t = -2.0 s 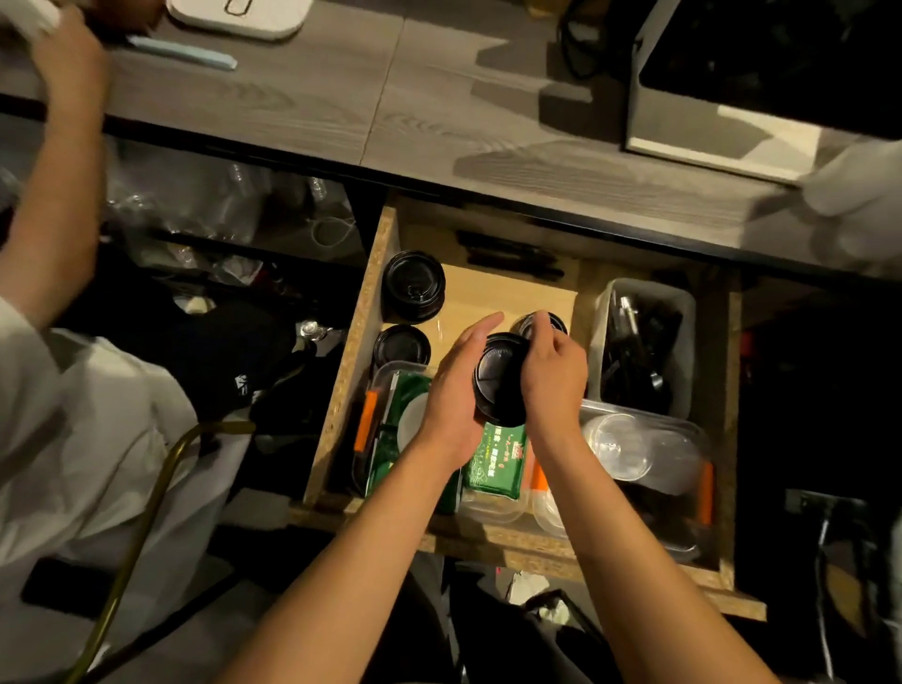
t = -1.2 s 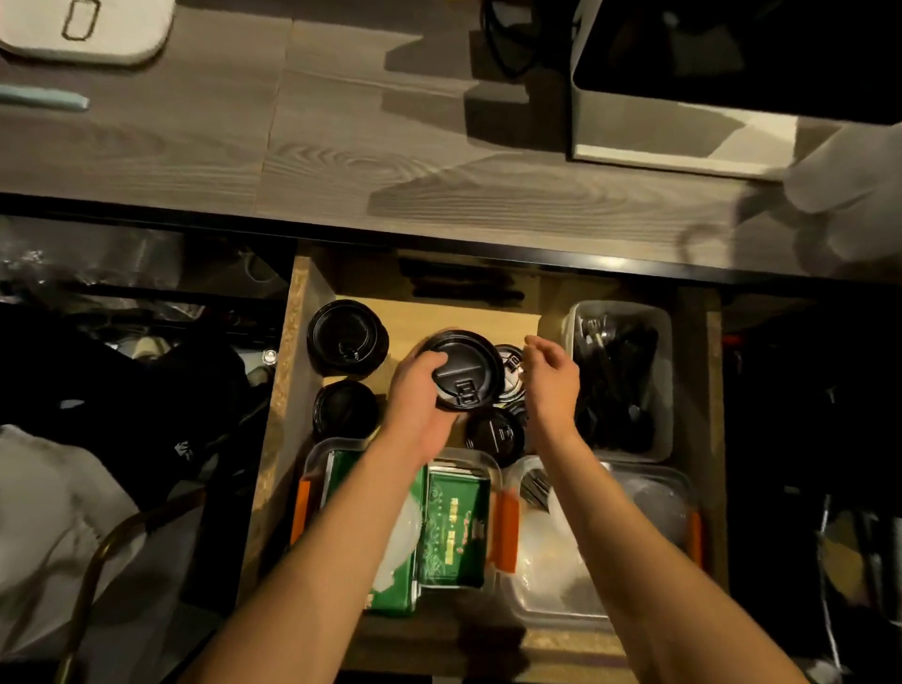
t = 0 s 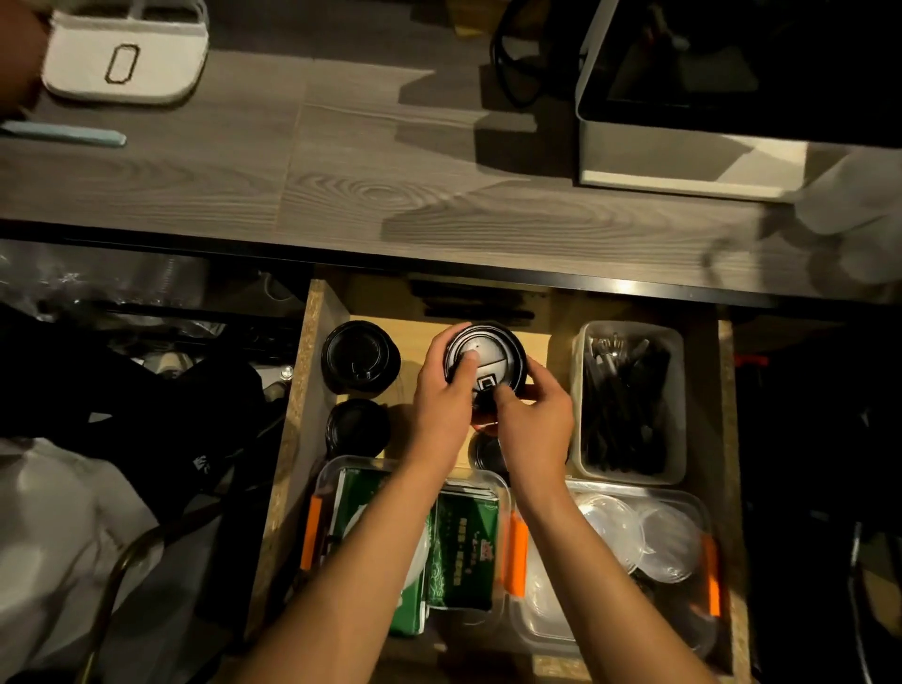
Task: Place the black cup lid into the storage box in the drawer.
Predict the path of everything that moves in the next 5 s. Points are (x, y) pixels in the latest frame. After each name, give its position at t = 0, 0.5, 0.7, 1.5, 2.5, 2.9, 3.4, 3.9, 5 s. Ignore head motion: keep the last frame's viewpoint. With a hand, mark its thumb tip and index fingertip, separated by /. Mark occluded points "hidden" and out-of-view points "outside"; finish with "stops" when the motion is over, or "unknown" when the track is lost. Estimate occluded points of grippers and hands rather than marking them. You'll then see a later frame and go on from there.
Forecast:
tall stack of black cup lids: (485, 364) (477, 394) (439, 380) (458, 393) (509, 400) (461, 380) (430, 380) (412, 396) (324, 474)
black cup lid: (489, 453) (489, 453) (489, 453) (549, 367) (512, 398) hidden hidden hidden hidden
black cup lid: (535, 447) (535, 447) (535, 447) (535, 447) (535, 447) (535, 447) (524, 436) (471, 386) hidden
left hand: (474, 349)/(471, 322) (467, 369)/(471, 346) (427, 361)/(429, 337) (433, 350)/(450, 350) (516, 390)/(500, 364) (465, 372)/(450, 356) (433, 377)/(416, 361) (385, 360)/(384, 363) (307, 436)/(317, 438)
right hand: (501, 380)/(511, 350) (501, 380)/(497, 374) (505, 406)/(509, 397) (574, 371)/(583, 367) (533, 390)/(530, 382) (528, 402)/(531, 389) (525, 406)/(518, 403) (517, 375)/(516, 349) (350, 444)/(340, 453)

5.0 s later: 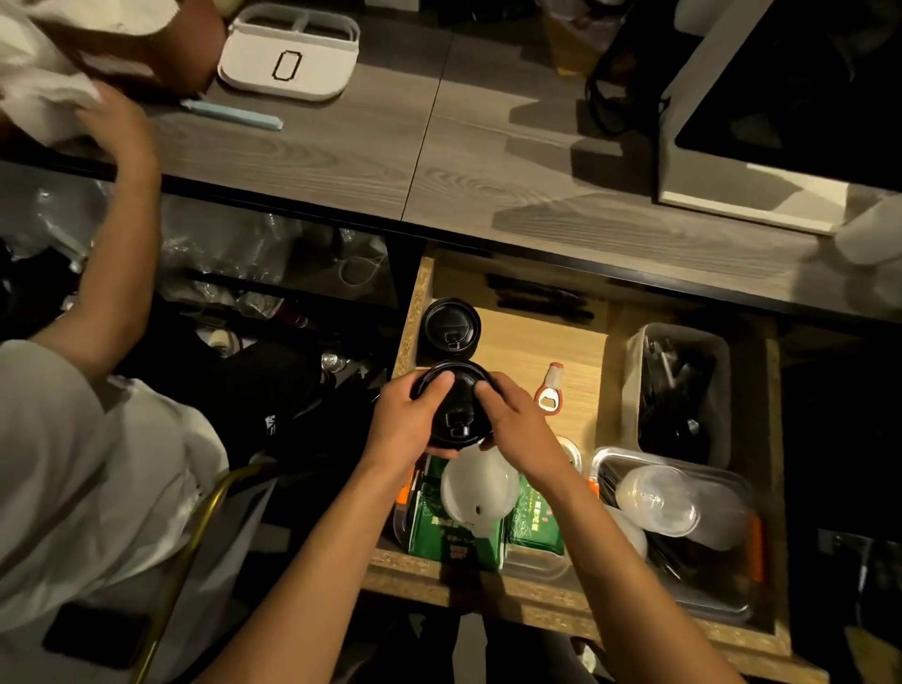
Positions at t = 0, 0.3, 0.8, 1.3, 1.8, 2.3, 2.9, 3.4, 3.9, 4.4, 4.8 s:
tall stack of black cup lids: (455, 403) (379, 399) (370, 390) (404, 376) (489, 368) (537, 356) (547, 367) (520, 362) (447, 336) (451, 338) (457, 333)
short stack of black cup lids: (450, 327) (450, 327) (450, 327) (450, 327) (450, 327) (450, 327) (450, 327) (450, 327) (523, 346) (519, 335) (530, 333)
black cup lid: (440, 390) (440, 390) (435, 390) (501, 377) (557, 348) (555, 351) hidden hidden hidden hidden hidden
left hand: (448, 368)/(455, 371) (368, 371)/(372, 368) (359, 368)/(358, 363) (393, 356)/(387, 350) (477, 329)/(484, 319) (505, 308)/(520, 309) (538, 338)/(547, 316) (524, 333)/(520, 315) (445, 337)/(446, 355) (450, 339)/(443, 362) (444, 326)/(434, 345)
right hand: (478, 381)/(464, 391) (486, 378)/(481, 385) (450, 394)/(450, 401) (518, 375)/(522, 374) (576, 343)/(561, 332) (576, 344)/(582, 333) (583, 343)/(563, 337) (541, 348)/(529, 343) (538, 336)/(544, 341) (524, 307)/(535, 300) (471, 325)/(478, 330)

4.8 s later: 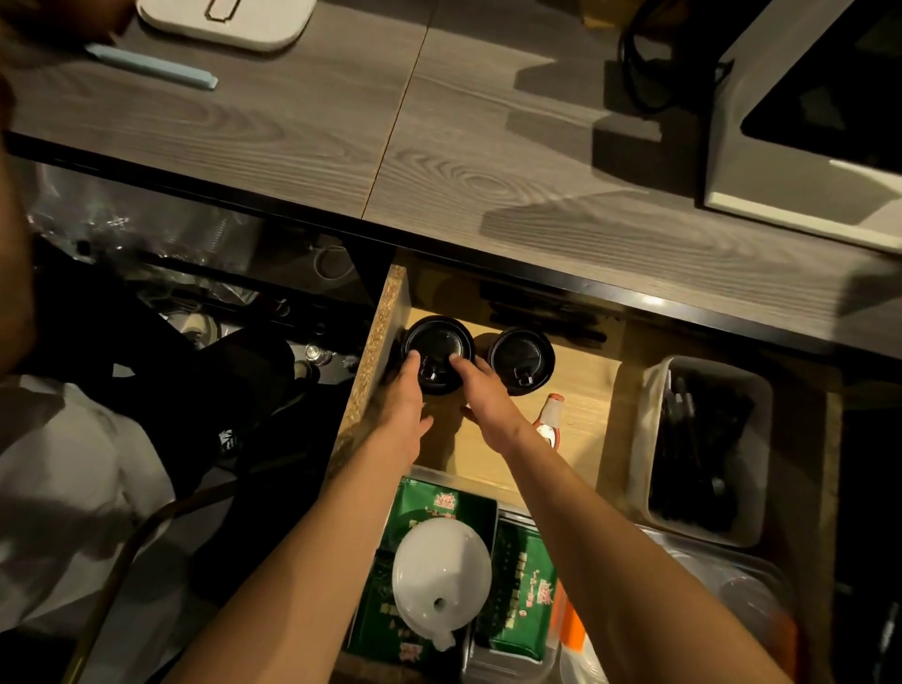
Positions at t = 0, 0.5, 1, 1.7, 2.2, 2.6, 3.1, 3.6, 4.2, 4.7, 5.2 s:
tall stack of black cup lids: (437, 354) (455, 351) (602, 371) (624, 384) stops
red and white bottle opener: (548, 420) (548, 420) (548, 420) (548, 420) (548, 420) (548, 420) (548, 420) (548, 420) (550, 417) (550, 411) (645, 436)
small clear plastic spoon: hidden hidden hidden hidden (457, 379) (457, 379) (462, 391) (615, 429) (747, 459) hidden hidden
left hand: (417, 352)/(407, 370) (431, 350)/(404, 347) (597, 371)/(558, 359) (599, 379)/(589, 380) (439, 365)/(444, 371) (410, 390)/(424, 386) (440, 384)/(442, 386) (591, 421)/(598, 417) (576, 418)/(540, 410) (569, 414)/(544, 413) (640, 403)/(646, 431)
right hand: (450, 353)/(462, 353) (474, 361)/(484, 352) (625, 385)/(618, 387) (645, 404)/(622, 425) (471, 401)/(476, 399) (460, 403)/(470, 407) (467, 415)/(467, 422) (618, 460)/(594, 457) (769, 475)/(765, 450) (713, 477)/(721, 459) (657, 449)/(645, 441)

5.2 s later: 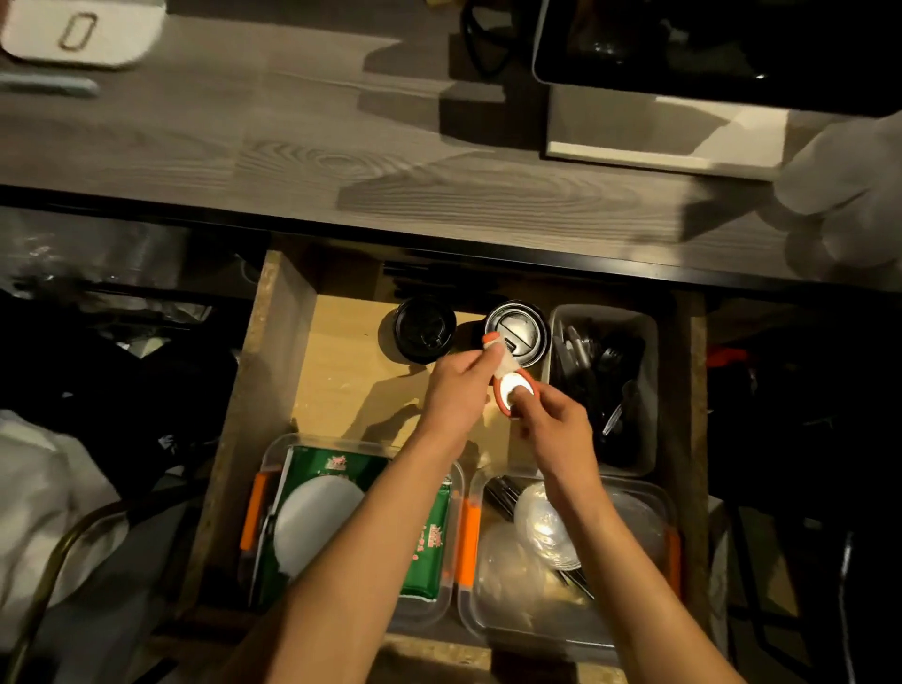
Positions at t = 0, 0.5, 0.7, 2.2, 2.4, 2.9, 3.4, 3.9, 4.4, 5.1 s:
red and white bottle opener: (509, 377) (595, 401) (606, 406) stops
thin translucent plastic knife: hidden hidden hidden (289, 419) (293, 426) (321, 398) (330, 405) (323, 353) (365, 380) (617, 361)
left hand: (497, 346)/(509, 372) (506, 366)/(520, 377) (523, 367)/(534, 377) (214, 442)/(266, 435) (197, 446)/(267, 436) (216, 425)/(266, 418) (226, 410)/(272, 403) (245, 382)/(291, 392) (310, 373)/(313, 375) (488, 371)/(507, 382)
right hand: (517, 386)/(505, 380) (607, 420)/(608, 405) (606, 415)/(605, 401) (289, 431)/(301, 425) (287, 422)/(312, 408) (340, 356)/(352, 347) (340, 388)/(347, 375) (362, 368)/(355, 364) (417, 391)/(426, 366) (609, 396)/(596, 380)

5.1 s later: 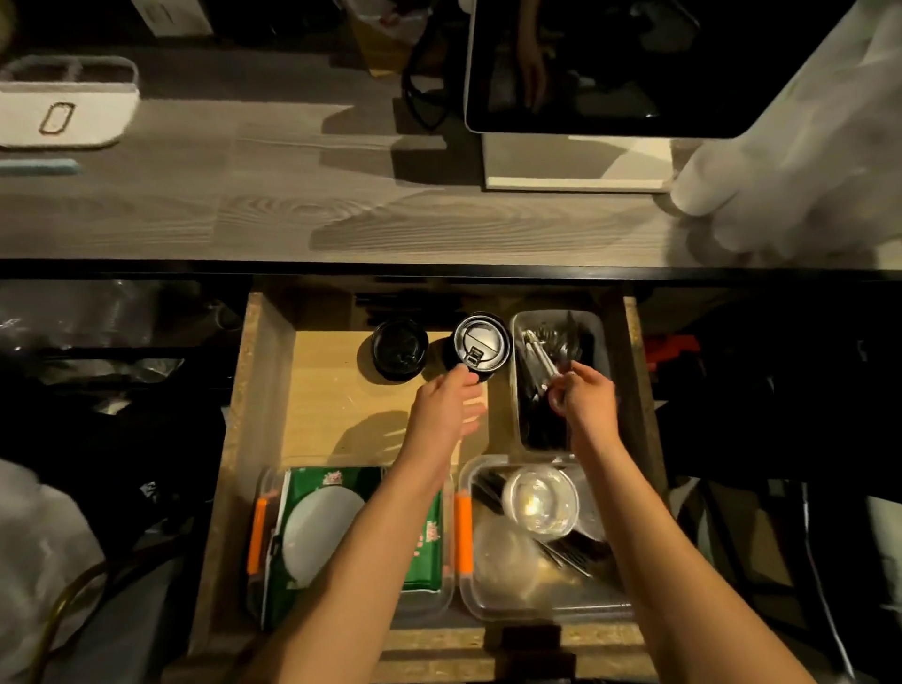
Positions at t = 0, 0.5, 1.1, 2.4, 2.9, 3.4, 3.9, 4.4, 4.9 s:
tall stack of black cup lids: (479, 344) (478, 343) (460, 355) (370, 427) stops
short stack of black cup lids: (399, 348) (400, 348) (400, 356) (321, 437) (307, 434) stops
bunch of black plastic cutlery: (409, 307) (409, 307) (409, 307) (409, 307) (409, 307) (405, 331) (409, 367) (412, 370) (425, 347)
left hand: (462, 367)/(480, 377) (401, 321)/(378, 308) (397, 344)/(380, 326) (304, 375)/(314, 374) (382, 311)/(377, 308) (385, 342)/(377, 324) (388, 365)/(386, 353) (393, 364)/(389, 361) (408, 345)/(408, 346)
right hand: (568, 380)/(556, 369) (479, 330)/(507, 298) (452, 348)/(463, 339) (359, 411)/(384, 394) (422, 334)/(441, 312) (425, 339)/(424, 327) (433, 372)/(427, 364) (434, 379)/(437, 379) (447, 367)/(442, 363)

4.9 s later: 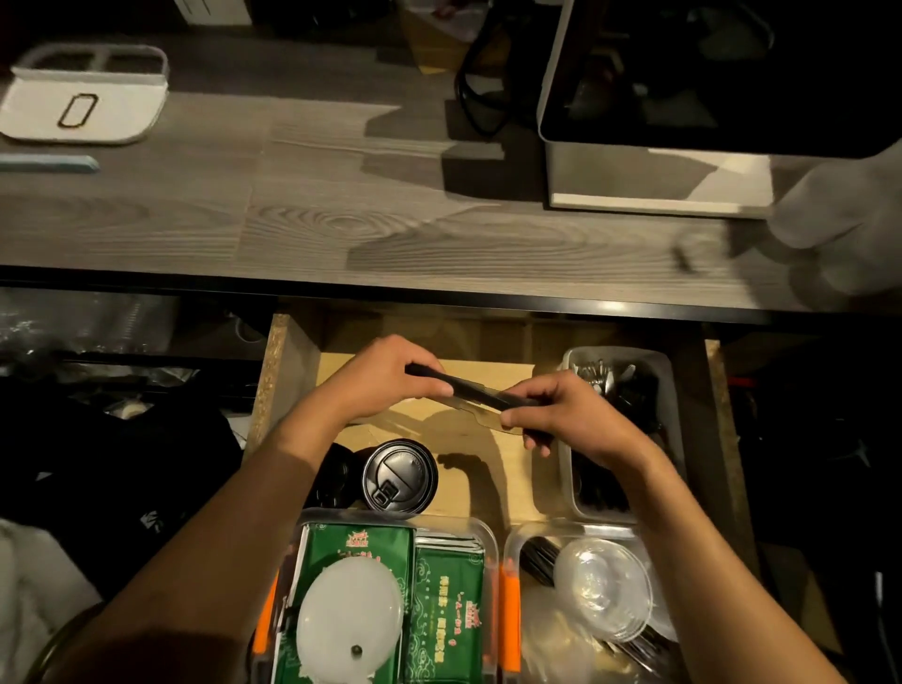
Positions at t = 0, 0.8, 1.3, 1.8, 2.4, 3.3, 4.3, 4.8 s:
bunch of black plastic cutlery: (472, 392) (590, 408) (666, 431) (646, 441) hidden hidden hidden hidden
stack of small clear plastic cups: (603, 587) (603, 587) (603, 587) (603, 587) (603, 586) (620, 576) (465, 479) (484, 520)
left hand: (453, 389)/(453, 390) (556, 414)/(541, 454) (614, 414)/(629, 445) (587, 459)/(596, 471) (609, 596)/(573, 550) (585, 569)/(573, 525) (412, 420)/(416, 453) (493, 490)/(514, 499)
right hand: (500, 420)/(492, 413) (633, 349)/(622, 350) (672, 369)/(671, 393) (663, 444)/(654, 445) (639, 637)/(629, 663) (638, 600)/(631, 568) (476, 477)/(481, 455) (589, 546)/(575, 546)

